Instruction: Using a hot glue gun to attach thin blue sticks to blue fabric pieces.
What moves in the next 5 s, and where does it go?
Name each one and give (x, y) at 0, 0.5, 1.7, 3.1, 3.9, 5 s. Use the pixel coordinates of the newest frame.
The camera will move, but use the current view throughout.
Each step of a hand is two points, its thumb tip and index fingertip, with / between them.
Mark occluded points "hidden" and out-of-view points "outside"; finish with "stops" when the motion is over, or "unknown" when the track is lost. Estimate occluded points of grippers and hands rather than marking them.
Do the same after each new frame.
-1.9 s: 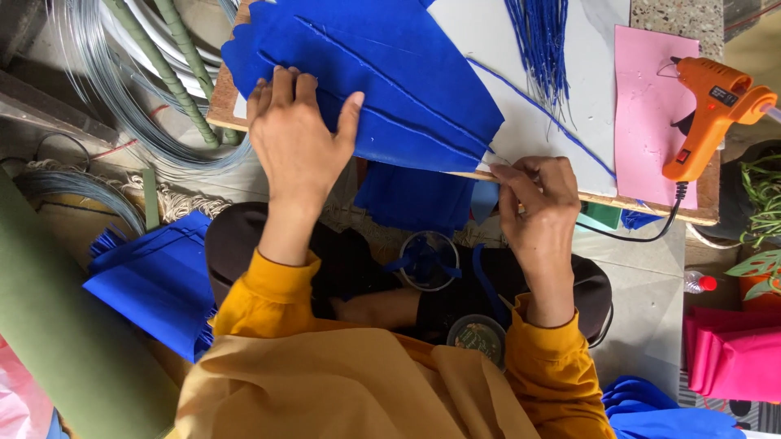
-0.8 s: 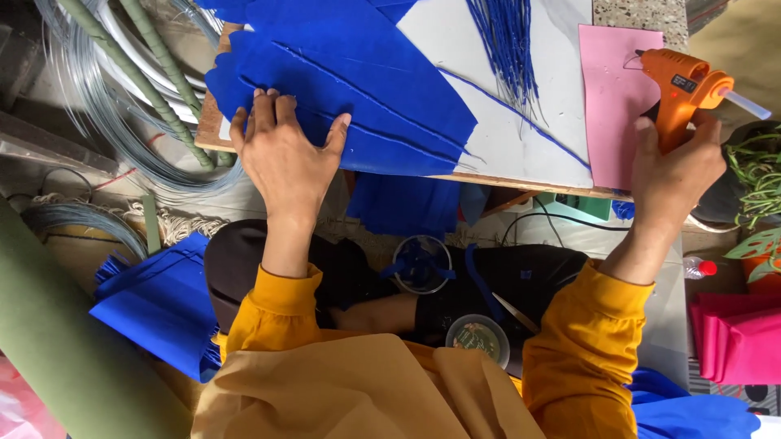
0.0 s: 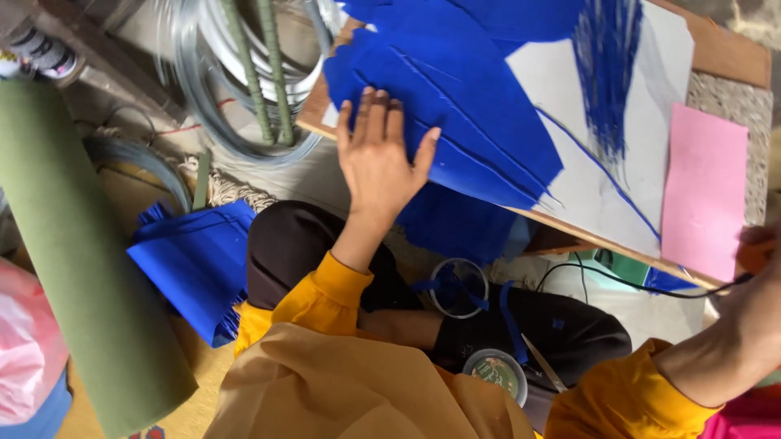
orange hot glue gun: (759, 249) (435, 44) (373, 49) (352, 40) (549, 33) (605, 170)
left hand: (437, 128)/(399, 104) (419, 126)/(389, 95) (418, 126)/(389, 96) (418, 124)/(385, 97) (428, 128)/(397, 99) (426, 127)/(401, 100)
right hand: outside/(755, 249) (437, 75)/(444, 78) (414, 86)/(422, 87) (416, 81)/(422, 75) (565, 73)/(560, 59) (742, 231)/outside

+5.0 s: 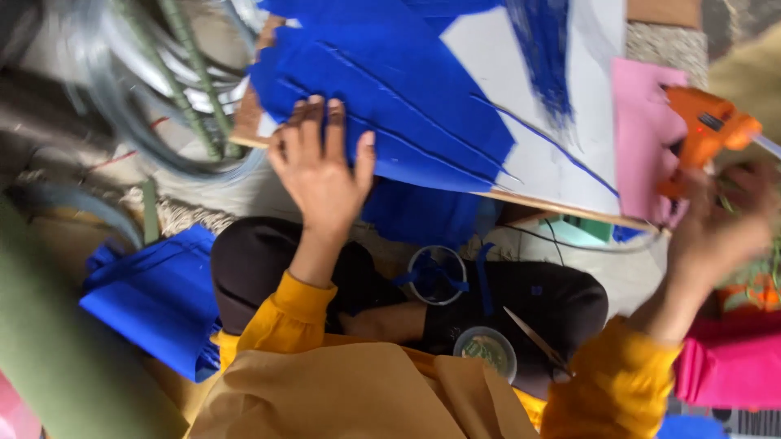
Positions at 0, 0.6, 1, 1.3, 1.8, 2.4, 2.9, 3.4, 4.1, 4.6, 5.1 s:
thin blue stick: (388, 137) (373, 126) (375, 120) (377, 122) (378, 121) (382, 121) (384, 122) (387, 125) (393, 126) (391, 140) (389, 134)
left hand: (366, 126)/(336, 103) (360, 130)/(322, 100) (359, 127)/(312, 94) (361, 128)/(315, 96) (362, 125)/(317, 95) (355, 118)/(308, 91) (356, 116)/(300, 83) (341, 117)/(297, 85) (335, 118)/(300, 83) (362, 126)/(316, 85) (361, 125)/(319, 88)
right hand: (690, 171)/(749, 157) (396, 141)/(384, 135) (399, 135)/(382, 128) (402, 134)/(383, 128) (404, 130)/(385, 126) (405, 129)/(386, 126) (407, 135)/(390, 128) (409, 148)/(391, 129) (443, 168)/(429, 133) (491, 223)/(498, 198) (512, 207)/(500, 194)

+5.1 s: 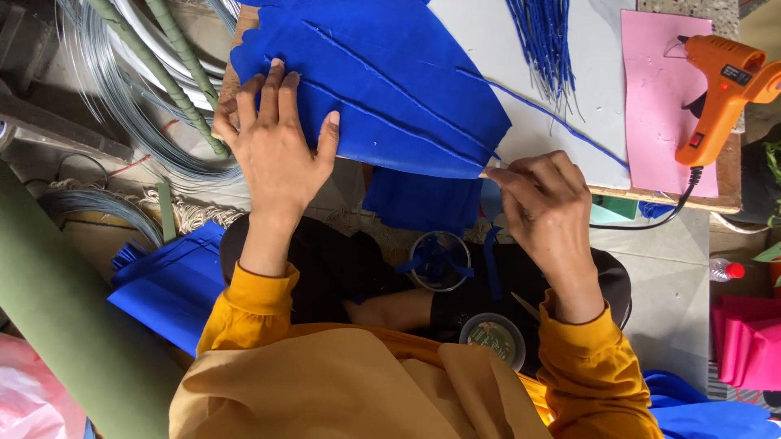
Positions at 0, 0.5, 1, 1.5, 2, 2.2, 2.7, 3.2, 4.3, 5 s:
orange hot glue gun: (729, 88) (729, 88) (729, 88) (729, 88) (740, 87) (739, 78) (745, 70) (746, 79) (481, 1) (350, 9)
blue scalloped fabric petal: (372, 83) (372, 83) (372, 83) (372, 83) (376, 90) (391, 85) (406, 81) (419, 77) (389, 81) (384, 81)
thin blue stick: (376, 116) (381, 115) (380, 118) (380, 118) (411, 135) (421, 136) (420, 130) (419, 124) (372, 100) (372, 108)
left hand: (335, 108)/(291, 74) (344, 116)/(327, 85) (333, 122)/(313, 85) (296, 90)/(272, 60) (444, 171)/(410, 101) (420, 110)/(389, 34) unknown
right hand: (505, 184)/(489, 170) (503, 183)/(487, 167) (652, 187)/(652, 159) (718, 197)/(723, 178) (684, 118)/(737, 105) (693, 113)/(733, 100) (686, 110)/(726, 103) (684, 113)/(718, 105) (465, 46)/(453, 25) (370, 45)/(370, 38)

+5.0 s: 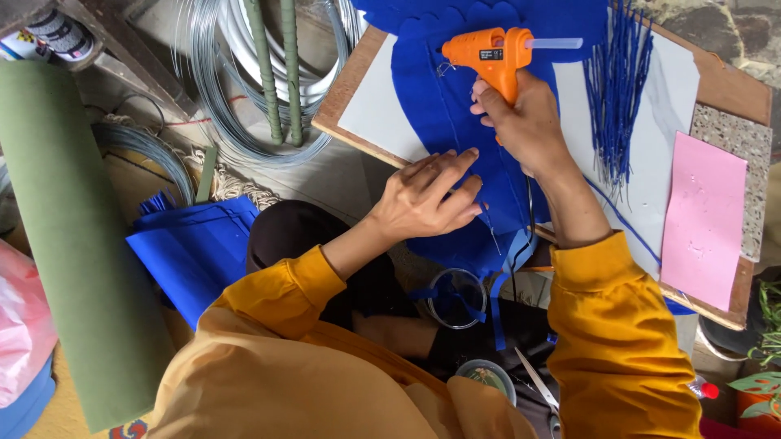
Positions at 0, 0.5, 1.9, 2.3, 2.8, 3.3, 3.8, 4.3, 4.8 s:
orange hot glue gun: (493, 59) (484, 58) (476, 59) (481, 65) (489, 80) (498, 92) (508, 111) (533, 128) (510, 119)
left hand: (483, 192)/(470, 176) (482, 202)/(469, 165) (479, 200)/(464, 161) (476, 199)/(463, 162) (475, 199)/(462, 163) (468, 202)/(465, 164) (469, 203)/(466, 164) stops
right hand: (479, 90)/(477, 84) (469, 88)/(476, 83) (468, 90)/(477, 91) (474, 97)/(482, 95) (482, 111)/(491, 112) (494, 115)/(505, 129) (509, 134)/(517, 145) (529, 154)/(536, 159) (505, 131)/(520, 152)

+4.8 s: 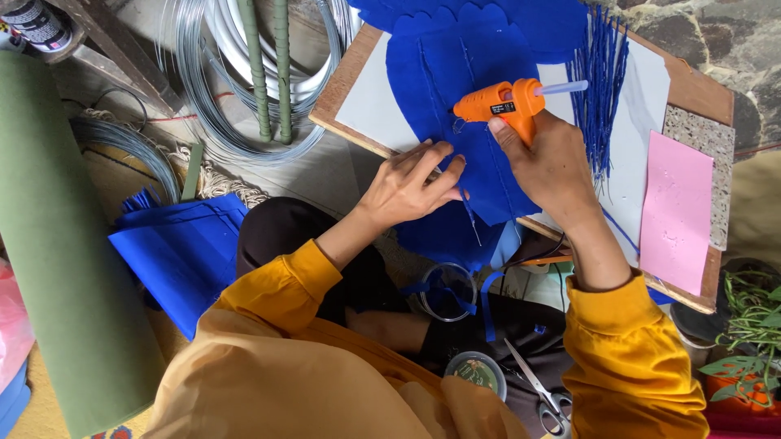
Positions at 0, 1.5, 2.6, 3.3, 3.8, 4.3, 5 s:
orange hot glue gun: (506, 107) (540, 150) (560, 187) (578, 202) (571, 201) (575, 204) (580, 217)
left hand: (464, 192)/(461, 157) (469, 191)/(464, 158) (474, 189)/(462, 158) (473, 181)/(464, 155) stops
right hand: (499, 120)/(513, 141) (534, 166)/(547, 179) (548, 205)/(569, 207) (570, 223)/(592, 229) (564, 222)/(591, 235) (566, 224)/(594, 241) (570, 237)/(604, 258)

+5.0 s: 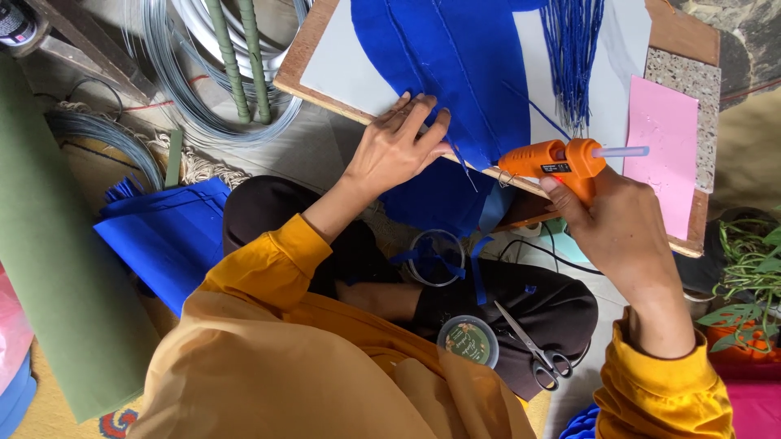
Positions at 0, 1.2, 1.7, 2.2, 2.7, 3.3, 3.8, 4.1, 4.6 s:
orange hot glue gun: (559, 163) (753, 140) (694, 159) stops
thin blue stick: (420, 83) (420, 83) (420, 83) (431, 84) (440, 83) (440, 86) (441, 91) (441, 89) (445, 95)
left hand: (451, 140)/(438, 114) (455, 138)/(445, 106) (458, 137)/(440, 98) (454, 150)/(448, 103) (371, 46)/outside (409, 29)/(385, 9) (425, 53)/(391, 17) unknown
right hand: (552, 187)/(589, 205) (726, 160)/(719, 159) (684, 207)/(739, 200) (481, 167)/(482, 155) (499, 170)/(500, 152) (497, 175)/(493, 155) (498, 167)/(494, 153) (494, 172)/(489, 156) (482, 141)/(476, 107)

